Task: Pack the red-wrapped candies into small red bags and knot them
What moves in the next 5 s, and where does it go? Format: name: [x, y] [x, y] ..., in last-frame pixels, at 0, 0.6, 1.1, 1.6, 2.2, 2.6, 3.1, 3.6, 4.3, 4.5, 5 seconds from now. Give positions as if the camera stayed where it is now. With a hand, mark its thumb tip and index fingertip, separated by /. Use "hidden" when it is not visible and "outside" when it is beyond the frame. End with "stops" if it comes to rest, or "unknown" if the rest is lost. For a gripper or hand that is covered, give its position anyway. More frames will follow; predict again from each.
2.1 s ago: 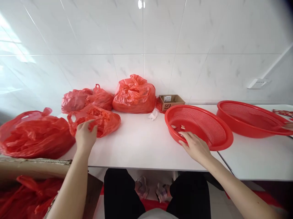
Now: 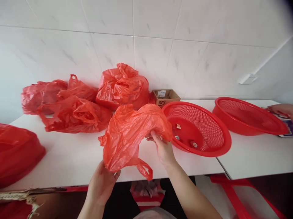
small red plastic bag: [130, 134] [137, 165] [129, 159] [133, 171] [131, 160] [137, 157] [139, 156] [144, 166] [150, 170] [153, 171] [144, 160]
large red candy packet with yellow characters: hidden hidden hidden hidden hidden hidden hidden hidden [183, 121] [179, 140] [154, 149]
left hand: [108, 159]/[110, 156] [123, 156]/[123, 156] [115, 164]/[107, 156] [117, 155]/[117, 155] [108, 156]/[114, 156] [129, 166]/[133, 161] [116, 149]/[119, 147] [122, 152]/[121, 155] [126, 162]/[127, 157] [130, 160]/[131, 153] [126, 165]/[129, 145]
right hand: [152, 132]/[149, 131] [158, 133]/[159, 137] [155, 133]/[154, 132] [141, 163]/[138, 139] [133, 166]/[131, 157] [143, 163]/[133, 153] [163, 170]/[157, 171] [187, 137]/[181, 132] [189, 123]/[180, 113] [182, 131]/[170, 124] [154, 148]/[154, 141]

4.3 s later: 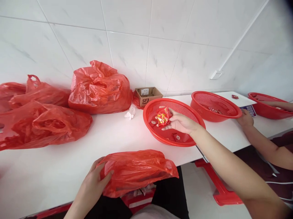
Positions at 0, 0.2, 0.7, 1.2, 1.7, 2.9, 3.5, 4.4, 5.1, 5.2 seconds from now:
small red plastic bag: [136, 172] [140, 171] [129, 162] [127, 162] [127, 159] [127, 166] [125, 163] [126, 164] stops
large red candy packet with yellow characters: [163, 117] [160, 136] [139, 149] [135, 152] stops
red candy with gold label: [161, 123] [161, 123] [161, 123] [161, 123] hidden hidden [148, 129] [123, 156] stops
red candy with round label: [177, 137] [177, 137] [177, 137] [177, 137] [177, 137] [177, 137] hidden hidden [156, 130] [149, 139]
left hand: [110, 168]/[111, 163] [113, 166]/[116, 157] [109, 172]/[112, 150] [108, 164]/[111, 148] [104, 173]/[100, 159] [104, 178]/[106, 164] [97, 175]/[99, 174] [101, 174]/[101, 173] stops
right hand: [168, 118]/[160, 110] [162, 127]/[151, 122] [139, 148]/[139, 141] [149, 142]/[141, 131] [152, 126]/[151, 125] [160, 127]/[157, 121] [149, 127]/[144, 125] unknown

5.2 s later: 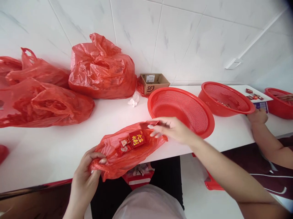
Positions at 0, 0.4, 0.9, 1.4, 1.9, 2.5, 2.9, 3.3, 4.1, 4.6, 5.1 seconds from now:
small red plastic bag: [128, 151] [124, 153] [125, 151] [128, 151] [128, 150] [118, 159] [117, 161] [118, 134] [118, 134] [121, 130] [129, 116]
red plastic colander: [181, 113] [181, 113] [183, 116] [185, 118] stops
red candy with round label: [153, 128] [119, 160] [119, 160] [119, 160] [119, 160] [119, 160] hidden hidden hidden hidden hidden
tiny red candy: hidden hidden [168, 132] [166, 124] [163, 114] hidden hidden hidden hidden hidden hidden
left hand: [103, 157]/[104, 158] [102, 159]/[102, 159] [102, 153]/[102, 154] [102, 155]/[102, 156] [102, 160]/[101, 158] [87, 184]/[85, 185] [55, 135]/[57, 151] [89, 81]/[96, 90] [113, 89]/[111, 103] [107, 105]/[113, 106] [111, 134]/[111, 142]
right hand: [153, 129]/[147, 125] [144, 144]/[134, 140] [172, 148]/[166, 139] [167, 130]/[164, 129] [158, 122]/[157, 117] [162, 134]/[151, 128] [158, 112]/[157, 110] [138, 87]/[140, 84] [116, 96]/[119, 93] [117, 102]/[106, 98] [135, 89]/[138, 95]

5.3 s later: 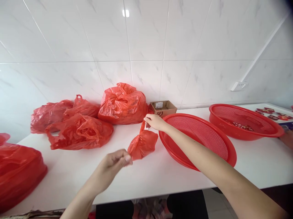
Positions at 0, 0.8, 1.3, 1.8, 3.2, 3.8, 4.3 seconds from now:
small red plastic bag: [143, 144] [143, 173] [144, 170] [142, 169] [131, 176] [131, 150] [140, 164]
left hand: [130, 156]/[129, 166] [138, 165]/[140, 154] [140, 167]/[142, 162] [140, 164]/[140, 163] [140, 149]/[136, 157] [136, 146]/[135, 144] [133, 150]/[128, 148]
right hand: [144, 119]/[147, 124] [133, 128]/[141, 134] [138, 126]/[144, 132] [138, 124]/[145, 131] [127, 127]/[133, 132] [140, 143]/[138, 140] [136, 148]/[135, 149]

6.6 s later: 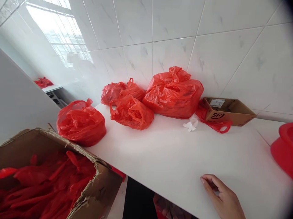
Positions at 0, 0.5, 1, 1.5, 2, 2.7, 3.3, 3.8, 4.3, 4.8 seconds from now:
bunch of empty red plastic bags: [132, 113] [132, 113] [130, 115] [134, 119] [130, 118] [127, 110] [136, 122] [129, 122] [122, 116] [128, 118]
small red plastic bag: hidden hidden hidden hidden hidden hidden hidden [150, 124] [184, 132] [194, 151]
right hand: [203, 182]/[202, 183] [203, 179]/[202, 182] [205, 180]/[203, 183] [205, 180]/[204, 184] [205, 180]/[203, 182] [206, 180]/[204, 184] [164, 152]/[168, 133] [154, 120]/[152, 119] [206, 126]/[205, 126] [227, 160]/[229, 160]

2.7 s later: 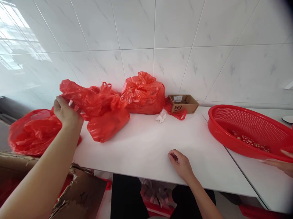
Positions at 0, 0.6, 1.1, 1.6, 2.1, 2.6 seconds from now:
bunch of empty red plastic bags: [101, 113] [110, 121] [103, 121] [97, 119] [103, 119] [103, 119]
small red plastic bag: hidden hidden [125, 122] [151, 123] [160, 136] [148, 142]
left hand: [60, 97]/[68, 99] [81, 102]/[84, 109] [120, 130]/[119, 115] [117, 126]/[116, 116] [143, 138]/[144, 136] [130, 140]/[128, 138]
right hand: [170, 155]/[170, 158] [135, 140]/[138, 125] [128, 119]/[127, 118] [165, 116]/[165, 116] [176, 135]/[176, 135] [175, 140]/[173, 134]

